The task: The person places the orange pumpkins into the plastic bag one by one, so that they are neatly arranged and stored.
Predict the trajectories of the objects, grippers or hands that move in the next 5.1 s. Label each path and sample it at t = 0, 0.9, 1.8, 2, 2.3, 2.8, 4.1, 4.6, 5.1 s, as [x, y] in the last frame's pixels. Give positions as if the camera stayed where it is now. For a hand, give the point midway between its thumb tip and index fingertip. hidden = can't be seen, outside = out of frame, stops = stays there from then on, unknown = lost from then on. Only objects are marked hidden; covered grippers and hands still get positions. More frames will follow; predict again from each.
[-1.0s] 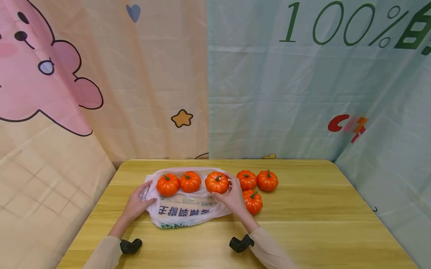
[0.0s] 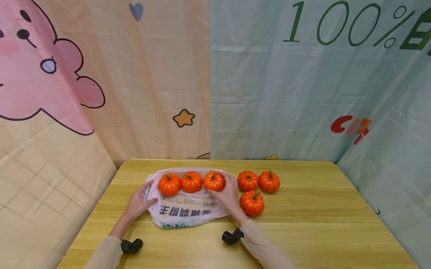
right hand: [212, 182] [214, 183] [217, 177] [221, 175] [232, 173] [248, 173] [274, 179] [273, 178] [270, 180]

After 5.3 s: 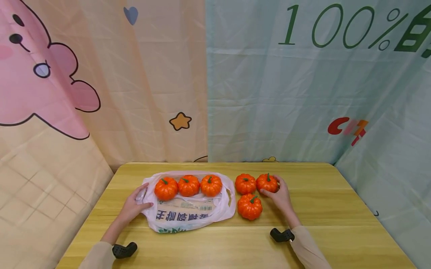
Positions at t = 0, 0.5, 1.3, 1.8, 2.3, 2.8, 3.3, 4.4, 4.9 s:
small orange pumpkin: [267, 185] [268, 185] [269, 183] [263, 180] [247, 178] [225, 181] [206, 189] [178, 202] [172, 206]
right hand: [268, 183] [268, 183] [269, 181] [262, 179] [246, 178] [223, 182] [203, 189] [176, 203] [169, 208]

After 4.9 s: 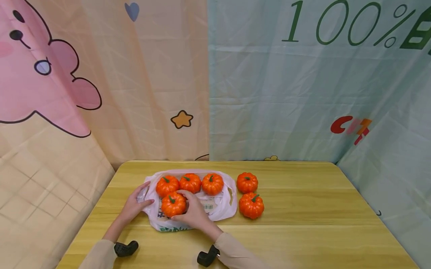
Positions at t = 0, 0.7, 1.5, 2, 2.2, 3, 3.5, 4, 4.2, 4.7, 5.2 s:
small orange pumpkin: [174, 205] [169, 208] stops
right hand: [171, 206] [166, 209] [166, 210] [167, 210] [171, 206] [192, 200] [210, 200] [230, 199] [240, 197] [259, 199] [260, 203]

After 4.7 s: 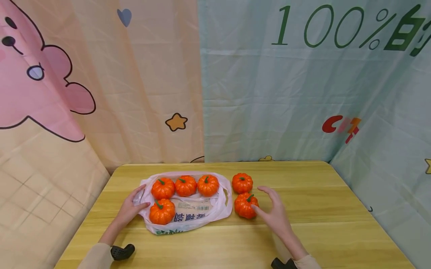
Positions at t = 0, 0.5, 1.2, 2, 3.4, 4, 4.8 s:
small orange pumpkin: [246, 205] [246, 205] [246, 205] [247, 205] [212, 197] [197, 199] [190, 204]
right hand: [254, 199] [255, 202] [246, 204] [247, 204] [211, 197] [196, 200] [188, 204]

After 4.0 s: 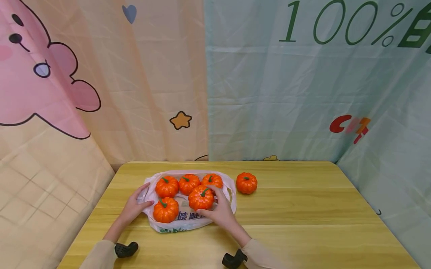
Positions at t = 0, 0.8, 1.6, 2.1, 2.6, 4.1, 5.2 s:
small orange pumpkin: [201, 199] [194, 203] [192, 205] stops
right hand: [199, 199] [192, 203] [190, 206] [190, 206] [189, 207] [223, 203] [254, 187]

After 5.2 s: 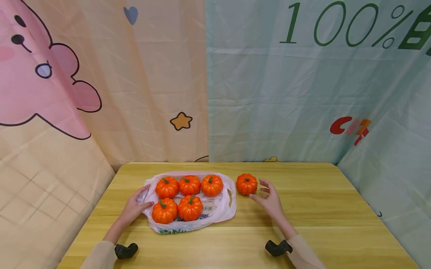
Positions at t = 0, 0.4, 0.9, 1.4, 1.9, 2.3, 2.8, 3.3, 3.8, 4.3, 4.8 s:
small orange pumpkin: [246, 185] [246, 185] [247, 184] [247, 184] [247, 185] [247, 188] [247, 188] [233, 190] [217, 199] [215, 205] [215, 206]
right hand: [254, 188] [250, 184] [247, 183] [248, 184] [248, 184] [248, 188] [247, 189] [234, 193] [218, 201] [214, 206] [213, 207]

